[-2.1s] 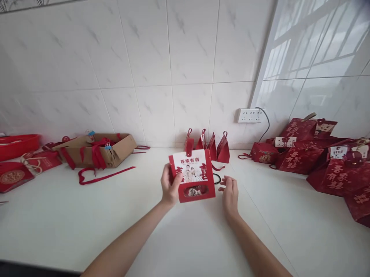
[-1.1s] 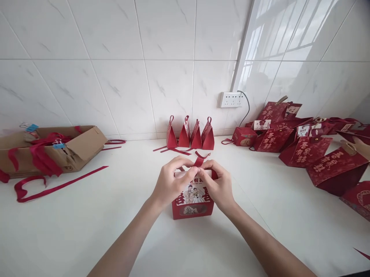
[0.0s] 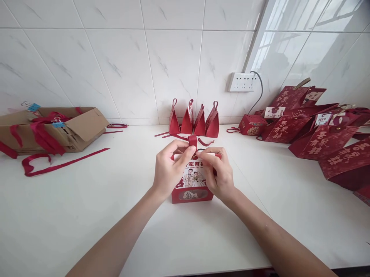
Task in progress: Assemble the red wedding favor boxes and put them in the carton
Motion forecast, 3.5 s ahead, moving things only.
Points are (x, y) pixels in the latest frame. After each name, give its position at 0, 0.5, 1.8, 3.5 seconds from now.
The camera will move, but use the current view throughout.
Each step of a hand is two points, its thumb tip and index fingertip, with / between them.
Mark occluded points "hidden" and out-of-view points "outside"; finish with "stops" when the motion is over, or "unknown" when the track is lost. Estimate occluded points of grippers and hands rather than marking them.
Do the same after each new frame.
red favor box with wedding couple picture: (193, 182) (192, 183) (192, 181) outside
left hand: (194, 147)/(192, 151) (193, 146)/(192, 151) (195, 158)/(186, 162) (210, 191)/(214, 185)
right hand: (207, 160)/(195, 155) (207, 160)/(196, 159) (260, 129)/(250, 105) outside/(320, 188)

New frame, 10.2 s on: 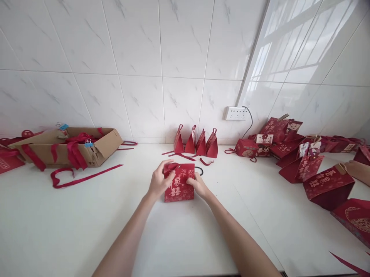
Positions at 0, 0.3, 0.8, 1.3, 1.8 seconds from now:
red floral favor box with red loop: (179, 182) (179, 187) (184, 203) stops
left hand: (174, 171)/(174, 163) (179, 167)/(175, 171) (184, 179)/(179, 186) (186, 180)/(184, 188) (185, 179)/(184, 185)
right hand: (187, 181)/(184, 179) (187, 187)/(183, 184) (190, 189)/(189, 181) (192, 189)/(190, 192) (190, 186)/(191, 184)

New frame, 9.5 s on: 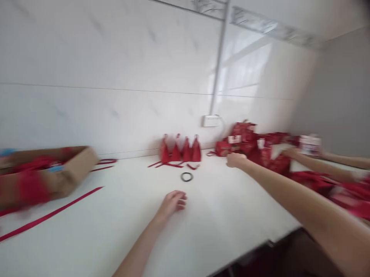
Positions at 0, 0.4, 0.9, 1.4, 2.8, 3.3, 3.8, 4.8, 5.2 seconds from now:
red floral favor box with gold loop: (280, 165) (280, 165) (285, 164) (286, 164) hidden (234, 164) (216, 208) (263, 211) (261, 214)
left hand: (185, 194)/(189, 196) (186, 192)/(188, 193) (185, 191)/(186, 192) (185, 192)/(186, 192) (188, 196)/(191, 199) (190, 193)/(188, 196) (202, 194)/(198, 182) (237, 168)/(232, 167) (236, 184)/(233, 182)

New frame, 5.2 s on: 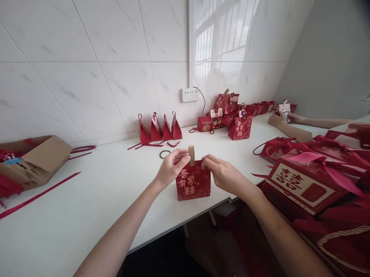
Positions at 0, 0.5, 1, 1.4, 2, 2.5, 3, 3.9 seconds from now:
red floral favor box with gold loop: (193, 180) (193, 181) (194, 182) (195, 182) (195, 182) (196, 181) (197, 181) (269, 181)
left hand: (190, 156)/(191, 155) (190, 163)/(192, 167) (191, 162)/(188, 171) (191, 163)/(190, 170) (188, 166)/(192, 161) (187, 166)/(193, 164) (189, 166)/(195, 165) (166, 163)/(169, 166)
right hand: (214, 170)/(204, 173) (199, 165)/(194, 163) (199, 163)/(196, 163) (198, 164)/(197, 167) (198, 164)/(196, 167) (197, 164)/(196, 167) (197, 163)/(196, 167) (232, 167)/(220, 174)

